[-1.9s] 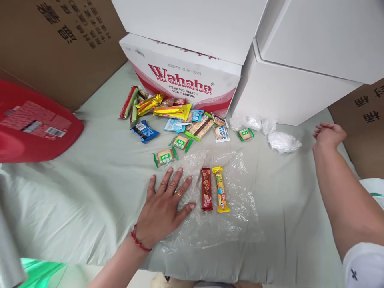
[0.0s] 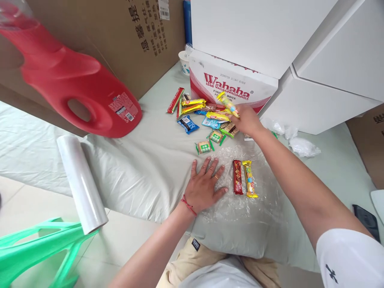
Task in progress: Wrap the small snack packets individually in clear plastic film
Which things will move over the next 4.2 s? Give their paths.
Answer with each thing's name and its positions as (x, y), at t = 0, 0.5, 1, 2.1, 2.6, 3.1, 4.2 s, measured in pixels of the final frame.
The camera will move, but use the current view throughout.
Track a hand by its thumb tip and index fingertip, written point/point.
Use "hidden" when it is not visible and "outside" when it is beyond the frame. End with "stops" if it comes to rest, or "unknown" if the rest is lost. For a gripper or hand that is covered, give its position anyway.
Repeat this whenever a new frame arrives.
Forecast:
red snack bar: (238, 177) (238, 177) (238, 177) (249, 188) (253, 192) hidden hidden
yellow printed snack bar: (250, 179) (250, 179) (250, 179) (254, 184) (256, 186) (252, 187) (252, 176)
yellow snack bar: (229, 105) (231, 173) (231, 175) (245, 194) (251, 199) (236, 189) hidden
clear plastic film sheet: (243, 188) (243, 188) (243, 187) (251, 187) (257, 189) (253, 192) (254, 185)
left hand: (228, 189)/(225, 167) (223, 182)/(224, 165) (223, 160)/(211, 146) (238, 178)/(241, 180) (240, 183)/(245, 184) (231, 177)/(235, 177) (251, 196)/(258, 190)
right hand: (231, 117)/(234, 114) (231, 183)/(240, 171) (212, 217)/(210, 212) (271, 205)/(271, 210) (262, 167)/(264, 169) (244, 202)/(237, 199) (255, 196)/(245, 185)

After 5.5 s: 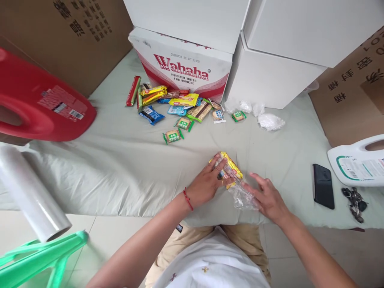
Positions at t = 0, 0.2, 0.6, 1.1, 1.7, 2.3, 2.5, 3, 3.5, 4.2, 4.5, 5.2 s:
red snack bar: (229, 173) (229, 175) (231, 180) (227, 176) (227, 174) (232, 162) (231, 163) (230, 164) (232, 164) (229, 165) (232, 163) (223, 155)
yellow printed snack bar: (232, 166) (234, 171) (238, 181) (234, 174) (233, 173) (237, 162) (237, 163) (237, 164) (238, 164) (236, 165) (239, 163) (231, 154)
yellow snack bar: (225, 178) (226, 181) (225, 182) (221, 176) (221, 175) (225, 163) (225, 163) (223, 165) (225, 164) (223, 165) (225, 161) (218, 156)
clear plastic film sheet: (235, 182) (236, 186) (232, 178) (227, 174) (227, 172) (232, 161) (232, 161) (231, 162) (232, 162) (230, 162) (233, 161) (224, 155)
left hand: (216, 182)/(235, 180) (217, 184)/(236, 184) (217, 188)/(231, 166) (216, 171)/(216, 160) (222, 165)/(219, 156) (230, 147)/(226, 152) (230, 147)/(227, 153) (225, 145)/(223, 155) (234, 151)/(228, 152) (228, 147)/(225, 156) (231, 148)/(229, 147) (216, 141)/(217, 148)
right hand: (254, 193)/(242, 186) (250, 206)/(241, 204) (229, 166)/(229, 169) (228, 165)/(231, 161) (232, 162)/(230, 159) (242, 147)/(231, 153) (240, 148)/(230, 153) (240, 150)/(234, 156) (242, 149)/(238, 158) (237, 152)/(232, 155) (241, 150)/(237, 153) (233, 154)/(228, 154)

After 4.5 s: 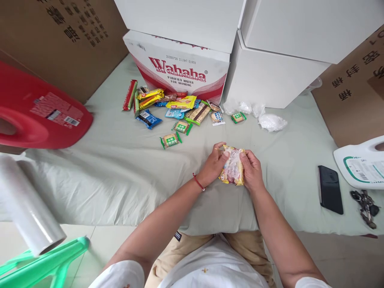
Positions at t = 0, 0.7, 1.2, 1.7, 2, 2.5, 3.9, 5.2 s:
red snack bar: (232, 167) (223, 159) (223, 160) hidden hidden hidden (225, 160) hidden
yellow printed snack bar: (240, 167) (230, 157) (230, 157) (223, 155) (227, 157) (216, 159) (231, 154) (303, 95)
yellow snack bar: (225, 166) (217, 160) (217, 161) hidden hidden hidden hidden hidden
clear plastic film sheet: (233, 165) (223, 158) (223, 159) (222, 153) (227, 157) (216, 159) (228, 157) (303, 95)
left hand: (231, 152)/(229, 150) (214, 145)/(216, 152) (230, 151)/(226, 148) unknown
right hand: (241, 153)/(237, 156) (233, 158)/(228, 158) (231, 161)/(229, 164) (223, 165)/(224, 148) (229, 164)/(222, 155) (226, 166)/(225, 149) (236, 166)/(235, 159) (275, 129)/(275, 124)

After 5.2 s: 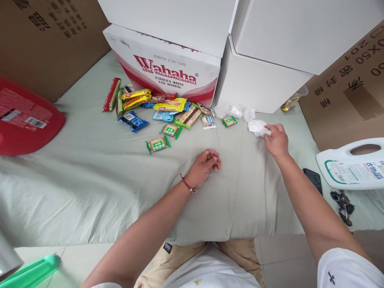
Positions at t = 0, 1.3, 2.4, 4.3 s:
crumpled clear plastic film: (259, 128) (215, 148) (215, 189) (215, 153)
small crumpled film piece: hidden (254, 122) (204, 138) (229, 117)
left hand: (221, 158)/(218, 157) (208, 146)/(205, 151) (217, 187)/(221, 192) (218, 152)/(213, 156)
right hand: (264, 134)/(264, 128) (263, 122)/(265, 129) (211, 135)/(211, 129) unknown

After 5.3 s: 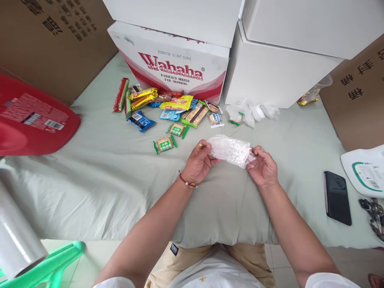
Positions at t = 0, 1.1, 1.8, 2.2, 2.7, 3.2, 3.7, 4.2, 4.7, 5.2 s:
crumpled clear plastic film: (230, 150) (228, 154) (234, 155) (228, 143) (228, 144) (227, 160) (240, 165) (235, 171) (240, 170) (240, 173)
left hand: (214, 145)/(209, 148) (214, 147)/(208, 146) (225, 152)/(217, 145) (219, 149)/(213, 144) (202, 139)/(211, 141) (213, 147)/(219, 158) (208, 142)/(210, 154) (233, 165)/(228, 163) (216, 151)/(211, 152) (217, 152)/(212, 155)
right hand: (259, 148)/(256, 153) (240, 161)/(242, 162) (234, 169)/(235, 169) (262, 148)/(258, 150) (237, 153)/(234, 153) (243, 164)/(238, 165) (257, 172)/(253, 169) (241, 178)/(240, 176) (269, 168)/(269, 167) (264, 181)/(263, 177)

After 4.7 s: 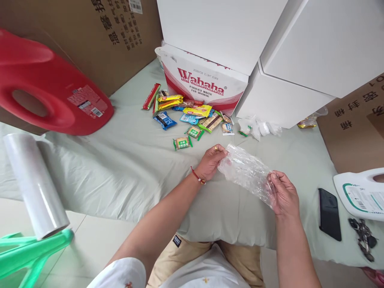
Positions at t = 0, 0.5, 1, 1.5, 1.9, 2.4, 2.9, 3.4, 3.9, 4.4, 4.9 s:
crumpled clear plastic film: (247, 173) (248, 175) (229, 167) (228, 176) (228, 179) (226, 185) (224, 179) (229, 183) (231, 180) (229, 176) (230, 181)
left hand: (230, 153)/(223, 155) (230, 154)/(226, 156) (237, 171)/(234, 178) (207, 159)/(208, 169) (206, 166)/(208, 174) (196, 183)/(187, 171) (205, 148)/(203, 158) (218, 176)/(216, 171) (218, 187)/(219, 169) (217, 186)/(218, 169) (213, 165)/(215, 154)
right hand: (272, 174)/(272, 174) (267, 185)/(266, 182) (262, 180)/(258, 170) (259, 174)/(256, 178) (252, 182)/(253, 169) (246, 162)/(244, 167) (256, 165)/(253, 168) (258, 177)/(253, 174) (273, 142)/(275, 142) (249, 145)/(252, 146) (205, 211)/(201, 191)

